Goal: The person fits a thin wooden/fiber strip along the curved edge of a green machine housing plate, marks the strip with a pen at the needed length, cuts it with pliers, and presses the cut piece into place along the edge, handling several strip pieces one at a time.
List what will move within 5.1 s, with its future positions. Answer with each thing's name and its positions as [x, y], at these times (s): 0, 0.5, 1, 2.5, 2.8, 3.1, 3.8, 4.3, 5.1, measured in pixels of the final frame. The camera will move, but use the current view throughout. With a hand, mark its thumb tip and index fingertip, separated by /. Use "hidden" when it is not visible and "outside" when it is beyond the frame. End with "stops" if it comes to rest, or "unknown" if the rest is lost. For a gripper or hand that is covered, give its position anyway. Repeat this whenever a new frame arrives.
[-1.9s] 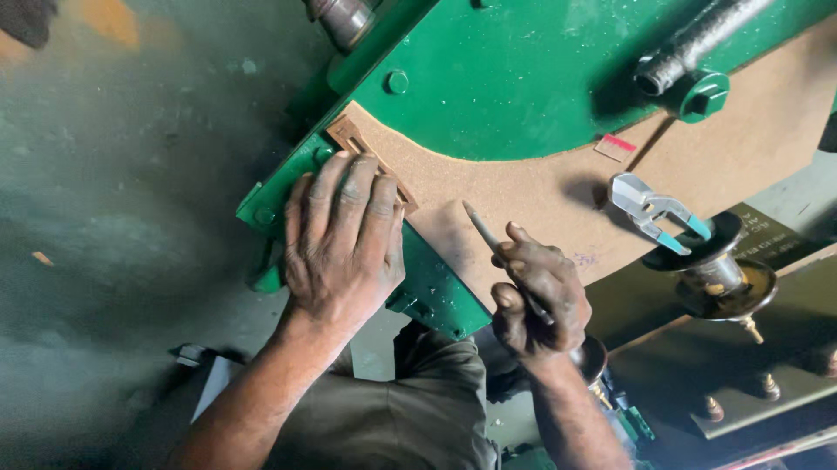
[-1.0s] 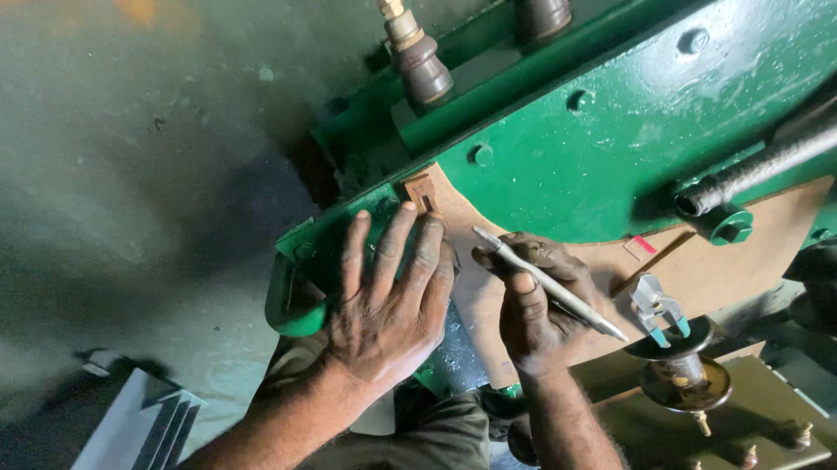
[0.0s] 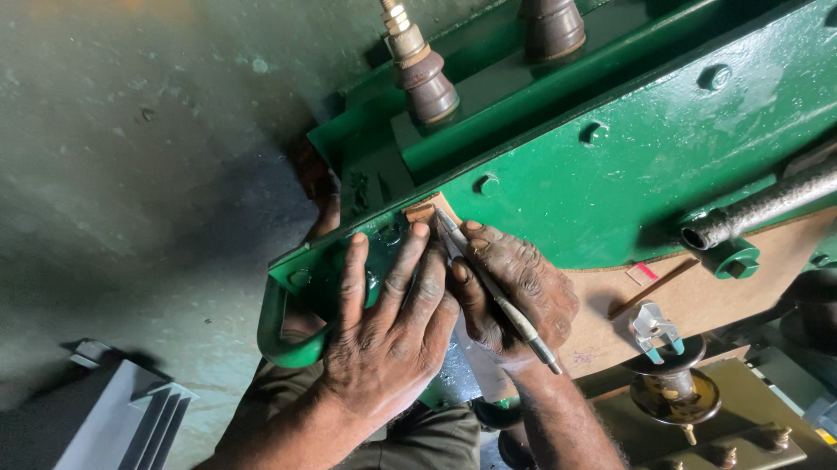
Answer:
silver pen: [497, 290] [503, 292] [510, 294] [497, 299] [493, 300] [495, 305] [494, 314] [492, 319] [494, 328]
left hand: [446, 308]/[439, 283] [446, 308]/[441, 278] [443, 308]/[440, 280] [441, 303]/[431, 291] [444, 301]/[431, 287] [441, 302]/[431, 284] [443, 302]/[434, 276] [441, 298]/[434, 276] [442, 300]/[439, 263]
right hand: [459, 258]/[479, 242] [461, 258]/[478, 247] [466, 262]/[483, 249] [456, 265]/[479, 248] [453, 264]/[477, 250] [454, 271]/[478, 259] [456, 278]/[480, 267] [456, 283]/[479, 272] [457, 292]/[479, 281]

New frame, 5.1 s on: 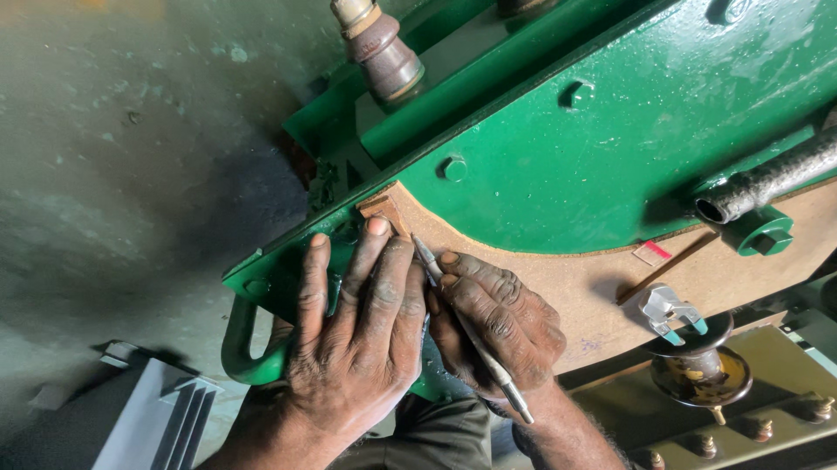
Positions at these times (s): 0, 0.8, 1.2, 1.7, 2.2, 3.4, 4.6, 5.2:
silver pen: [472, 330] [476, 339] [478, 342] [481, 347] [482, 352] [486, 359] [485, 370] [485, 373]
slotted brown gasket strip: [394, 222] [394, 225] [394, 227] [396, 229] [397, 230] [399, 233] stops
left hand: [416, 300]/[411, 259] [416, 292]/[412, 258] [417, 290]/[410, 256] [418, 291]/[410, 251] [419, 291]/[408, 254] [432, 288]/[408, 253] [442, 283]/[414, 255] [442, 290]/[407, 264]
right hand: [432, 291]/[451, 278] [442, 300]/[459, 289] [444, 305]/[461, 292] [448, 308]/[465, 297] [448, 316]/[468, 309] [456, 322]/[472, 314] [456, 333]/[472, 327] [454, 334]/[470, 330]

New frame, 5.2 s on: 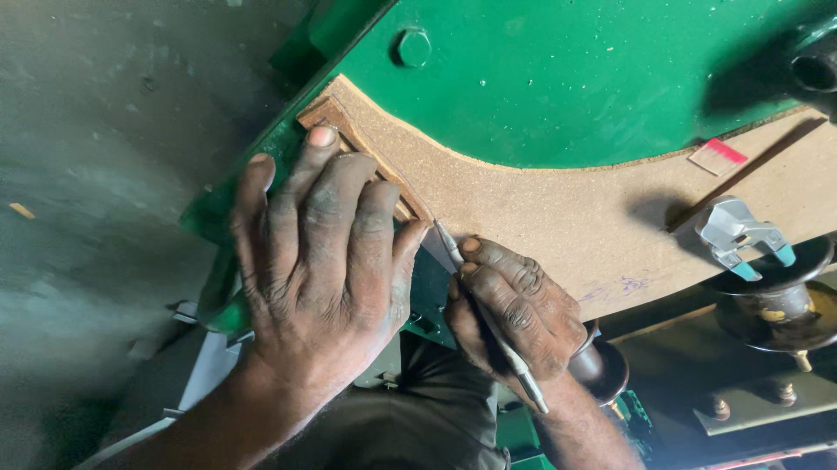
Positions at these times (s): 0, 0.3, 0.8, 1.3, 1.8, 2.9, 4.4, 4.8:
silver pen: [490, 317] [488, 318] [449, 336] [421, 345] [444, 395] [479, 275] [441, 291] [443, 304]
slotted brown gasket strip: [373, 159] [371, 157] [372, 161] [371, 158] [371, 162] [380, 186] [355, 166] [336, 161]
left hand: [430, 221]/[381, 191] [432, 224]/[385, 188] [427, 225]/[385, 189] [431, 226]/[388, 191] [403, 241]/[376, 210] [425, 221]/[333, 125] [365, 215]/[299, 205] [387, 213]/[309, 187]
right hand: [456, 275]/[469, 269] [457, 275]/[473, 265] [428, 281]/[452, 279] [391, 293]/[422, 290] [405, 368]/[431, 348] [447, 278]/[479, 255] [400, 258]/[412, 226] [415, 294]/[420, 258]

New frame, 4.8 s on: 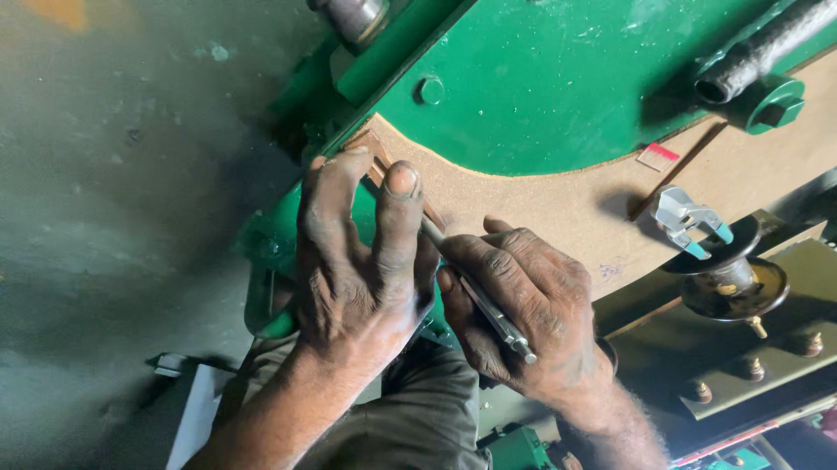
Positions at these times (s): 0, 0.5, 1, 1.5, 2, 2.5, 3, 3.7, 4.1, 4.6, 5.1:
silver pen: [471, 283] [490, 287] [474, 301] [476, 310] [475, 291] [456, 336] [448, 296] [463, 301] [454, 290] [442, 276] [433, 264]
slotted brown gasket strip: [387, 175] [386, 195] [386, 197] [386, 190] [388, 199] [378, 188] [398, 184] [394, 181] [391, 177] [392, 171] [398, 166]
left hand: [415, 219]/[393, 187] [427, 224]/[444, 191] [434, 226]/[448, 189] [425, 235]/[426, 187] [430, 230]/[434, 184] [425, 235]/[402, 175] [416, 230]/[380, 170] [418, 229]/[375, 169] [416, 225]/[373, 166] [399, 219]/[370, 162] [415, 223]/[357, 153]
right hand: [445, 280]/[451, 247] [454, 278]/[456, 254] [442, 303]/[445, 267] [441, 292]/[444, 255] [444, 293]/[440, 253] [432, 307]/[420, 257] [425, 299]/[425, 246] [433, 287]/[446, 267] [422, 276]/[438, 257] [414, 276]/[427, 244] [402, 266]/[416, 233]

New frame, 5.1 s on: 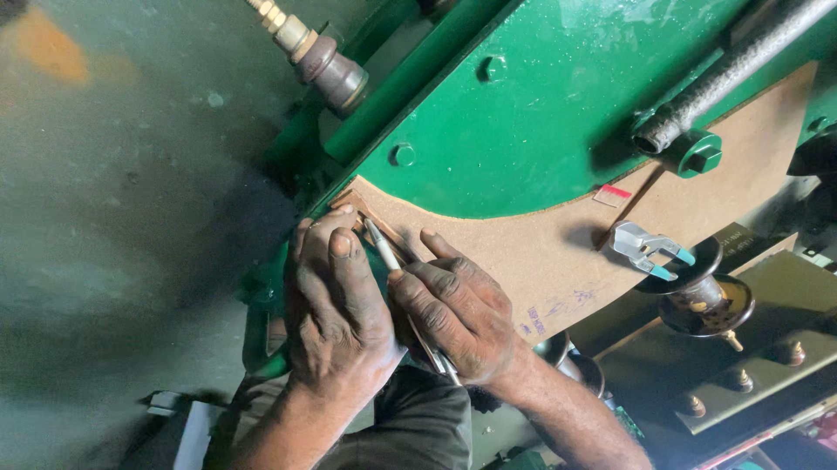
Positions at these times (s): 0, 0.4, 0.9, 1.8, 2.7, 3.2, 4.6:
silver pen: [412, 304] [406, 297] [425, 293] [457, 327] [631, 248] [574, 338] hidden
slotted brown gasket strip: [375, 227] [378, 226] [380, 231] [374, 311] [539, 184] stops
left hand: [395, 267]/[338, 226] [379, 257]/[340, 224] [386, 249]/[363, 225] [308, 294]/[182, 247] [306, 254]/[255, 212] [288, 235]/[286, 198] [288, 246]/[276, 173]
right hand: [386, 306]/[396, 278] [387, 321]/[390, 270] [409, 294]/[413, 273] [402, 336]/[430, 331] [548, 243]/[625, 229] [543, 362]/[604, 333] [713, 312]/[774, 293]

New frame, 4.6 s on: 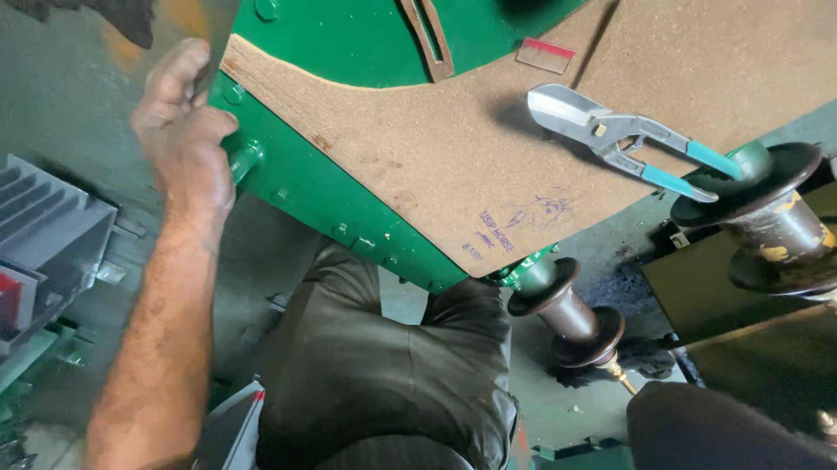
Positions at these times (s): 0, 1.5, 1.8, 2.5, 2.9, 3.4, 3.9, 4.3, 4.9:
teal-handled snips: [615, 136] [292, 232] [285, 230] [296, 222] [296, 219] [259, 267] [269, 269] [270, 261] [284, 258]
left hand: [223, 117]/[207, 49] [286, 126]/[323, 125] [295, 133]/[317, 142] [296, 142]/[296, 160] [299, 141]/[307, 152] [262, 216]/[300, 241] [279, 237]/[308, 250] [271, 231]/[287, 254] [283, 208]/[321, 219]
right hand: [712, 226]/[805, 195] [215, 304]/[228, 293] [208, 305]/[219, 289] [212, 300]/[225, 279] [214, 294]/[228, 264] [224, 351]/[223, 323] [281, 279]/[287, 249] [274, 269]/[320, 250] [221, 310]/[236, 293]

